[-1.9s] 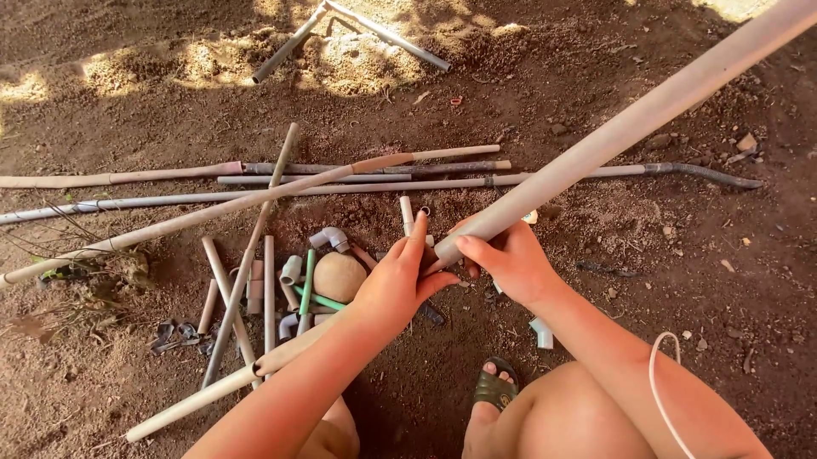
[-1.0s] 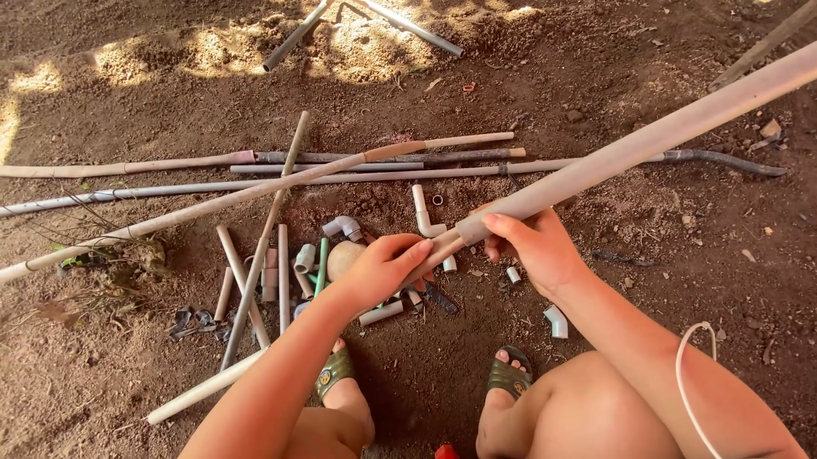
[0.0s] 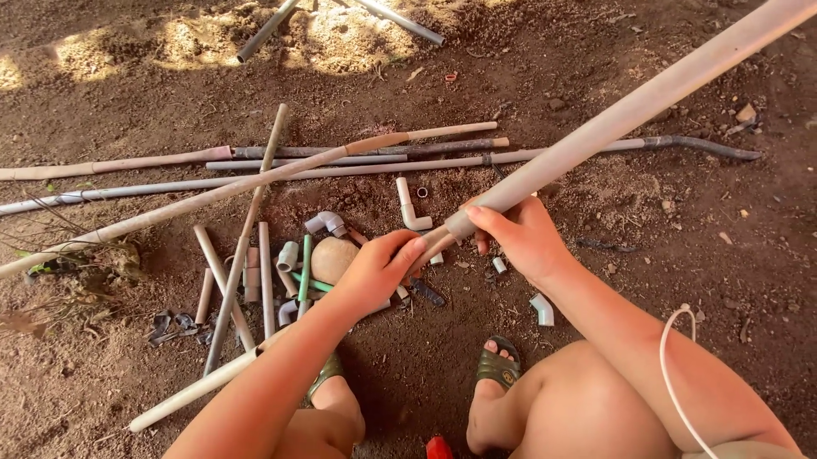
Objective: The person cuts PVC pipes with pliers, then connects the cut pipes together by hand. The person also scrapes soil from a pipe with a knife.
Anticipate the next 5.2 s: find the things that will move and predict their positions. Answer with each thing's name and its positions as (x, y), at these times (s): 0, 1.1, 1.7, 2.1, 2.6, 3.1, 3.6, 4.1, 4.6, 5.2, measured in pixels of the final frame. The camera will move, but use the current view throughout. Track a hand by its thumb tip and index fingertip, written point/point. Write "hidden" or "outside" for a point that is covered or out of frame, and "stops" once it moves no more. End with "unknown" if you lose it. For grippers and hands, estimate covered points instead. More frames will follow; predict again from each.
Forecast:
long joined grey, tan and cream pipe: (434, 241) (395, 233) (383, 265) (404, 276) (352, 261) (361, 250) (377, 225) (373, 141) (421, 158) (472, 125)
left hand: (416, 238)/(426, 250) (413, 246)/(392, 231) (404, 279)/(386, 255) (426, 287)/(390, 259) (435, 294)/(400, 265) (428, 291)/(405, 266) (430, 273)/(415, 248) (416, 218)/(417, 211) (408, 278)/(394, 243) (422, 315)/(407, 280)
right hand: (466, 209)/(463, 212) (441, 237)/(453, 245) (477, 270)/(470, 231) (492, 297)/(487, 285) (497, 291)/(505, 288) (497, 285)/(505, 276) (518, 272)/(524, 253) (521, 249)/(531, 238) (509, 245)/(525, 241) (536, 214)/(555, 204)

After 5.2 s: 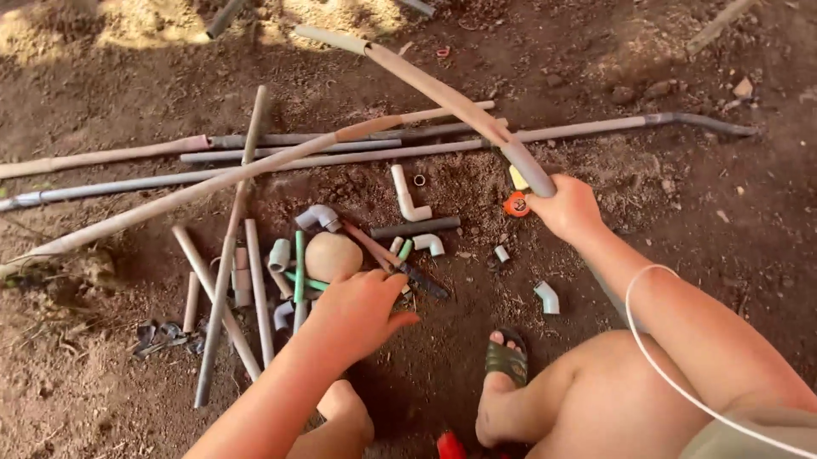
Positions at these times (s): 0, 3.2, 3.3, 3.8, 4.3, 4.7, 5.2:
long joined grey, tan and cream pipe: (453, 102) (511, 152) stops
black-handled saw blade knife: (396, 261) (396, 261) (396, 261) (396, 261) (396, 261) (390, 277) (401, 291)
pale blue-grey angled elbow fitting: (546, 297) (546, 297) (542, 301) (523, 306) (533, 315) (541, 322) (550, 330)
left hand: (415, 314)/(397, 277) (258, 365)/(256, 364) (271, 345)/(268, 347) (256, 371)/(258, 376) (200, 374)/(189, 378) (213, 374)/(199, 371) (243, 363)/(233, 353)
right hand: (524, 200)/(541, 188) (554, 296)/(564, 305) (550, 324)/(549, 302) (522, 313)/(523, 298) (440, 321)/(430, 310) (434, 317)/(430, 304) (448, 320)/(456, 309)

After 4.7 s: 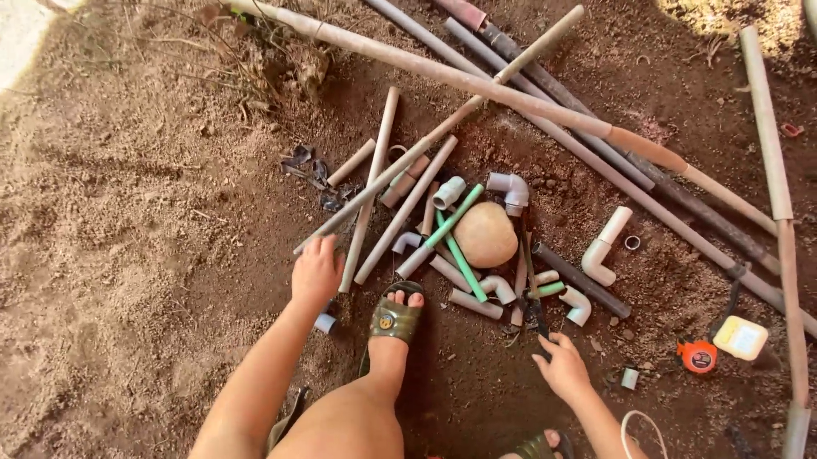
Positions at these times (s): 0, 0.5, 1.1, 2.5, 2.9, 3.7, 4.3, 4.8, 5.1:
black-handled saw blade knife: (532, 291) (541, 331) (567, 373) hidden (577, 420) (593, 410) (531, 249) (487, 236) (483, 237)
short green pipe with grey end: (440, 232) (440, 232) (440, 232) (440, 232) (440, 232) (457, 256) (466, 243) (449, 252) (451, 252)
medium-long thin grey-brown pipe: (438, 133) (440, 152) stops
short straight pinkish-grey pipe: (406, 209) (406, 209) (406, 209) (406, 209) (408, 207) (393, 226) stops
left hand: (340, 253)/(332, 240) (365, 262)/(363, 245) (377, 236)/(366, 226) (332, 271)/(318, 271) (367, 273)/(360, 264) (452, 273)/(454, 277) (457, 255)/(450, 252) (445, 259)/(439, 251) (447, 261)/(440, 251)
right hand: (537, 357)/(542, 340) (558, 390)/(573, 386) (605, 442)/(613, 441) unknown

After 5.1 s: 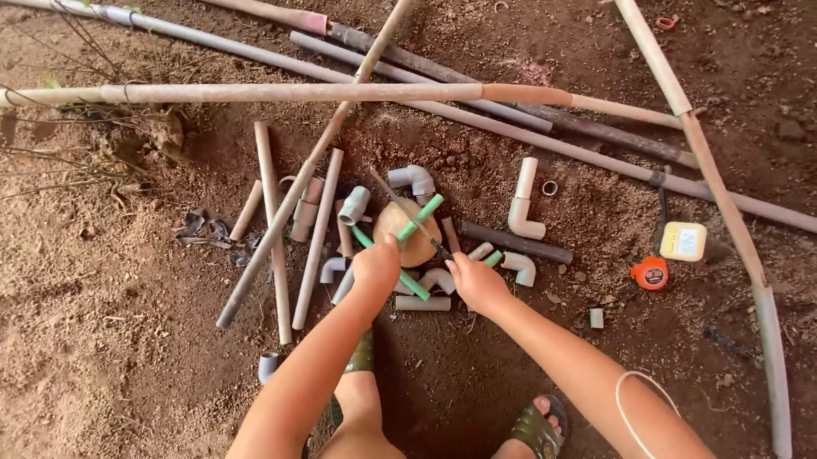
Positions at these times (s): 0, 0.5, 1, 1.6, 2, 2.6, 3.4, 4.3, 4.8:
black-handled saw blade knife: (415, 219) (423, 229) (438, 252) (434, 235) (455, 253) (445, 250) (422, 226) (456, 250) (436, 250)
left hand: (392, 254)/(384, 246) (407, 242)/(390, 250) (402, 248)/(387, 249) (394, 253)/(386, 244) stops
right hand: (451, 263)/(456, 257) (456, 267)/(460, 280) (476, 293)/(480, 295) (477, 280)/(478, 291) (508, 301)/(510, 297) (494, 291)/(496, 305) (456, 272)/(462, 282) (509, 289)/(516, 297) (477, 292)/(482, 298)

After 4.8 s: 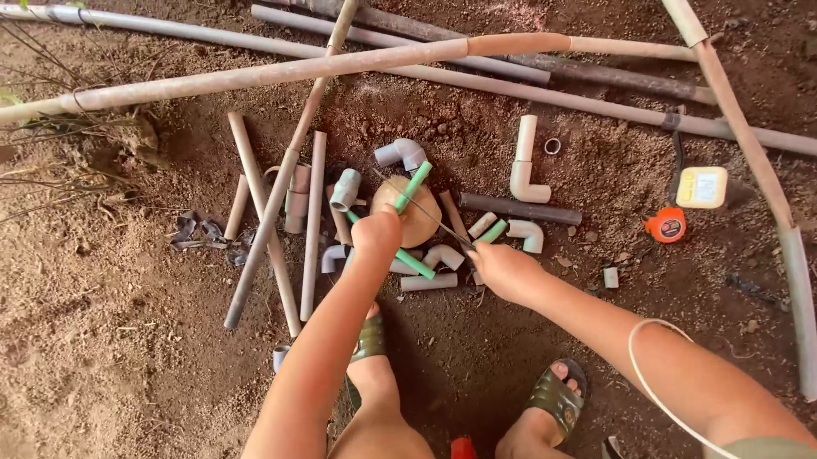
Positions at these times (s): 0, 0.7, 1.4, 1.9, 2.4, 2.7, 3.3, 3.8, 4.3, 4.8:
black-handled saw blade knife: (428, 214) (449, 233) (432, 216) (401, 200) (436, 217) (405, 190) (410, 196) (428, 218) (450, 227) (429, 206)
left hand: (385, 221)/(381, 210) (394, 218)/(381, 221) (388, 221)/(377, 226) (388, 225)/(388, 206) (386, 228)/(390, 209) (394, 220)/(395, 218) (393, 228)/(392, 222) (387, 232)/(388, 222) (387, 230)/(386, 205) (393, 227)/(389, 211)
right hand: (474, 254)/(480, 258) (499, 272)/(503, 267) (486, 250)/(497, 259) (468, 238)/(482, 248) (483, 250)/(493, 249) (448, 229)/(458, 225) (454, 232)/(466, 241) (476, 248)/(485, 264) (500, 272)/(510, 266) (472, 245)/(479, 239)

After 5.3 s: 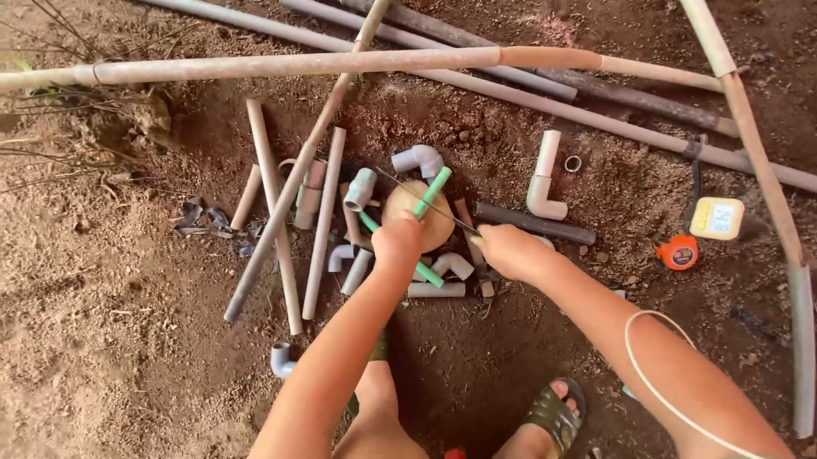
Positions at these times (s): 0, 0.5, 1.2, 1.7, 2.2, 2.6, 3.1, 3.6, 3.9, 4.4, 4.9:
black-handled saw blade knife: (431, 205) (469, 238) (471, 234) (446, 217) (431, 191) (475, 229) (451, 214) (445, 209) (447, 221) (428, 203) (461, 232)
left hand: (407, 229)/(402, 226) (399, 228)/(396, 225) (401, 218)/(399, 200) (398, 217)/(398, 204) (412, 215)/(408, 217) (408, 223)/(405, 221) (405, 223)/(406, 202) (402, 228)/(402, 225) (404, 222)/(400, 205) (407, 225)/(405, 207) (426, 196)/(419, 177)
right hand: (478, 237)/(486, 246) (525, 282)/(531, 277) (523, 280)/(531, 274) (486, 262)/(495, 265) (473, 236)/(486, 246) (521, 272)/(532, 287) (494, 253)/(500, 248) (493, 247)/(504, 260) (491, 271)/(500, 281) (469, 239)/(480, 255) (510, 280)/(518, 278)

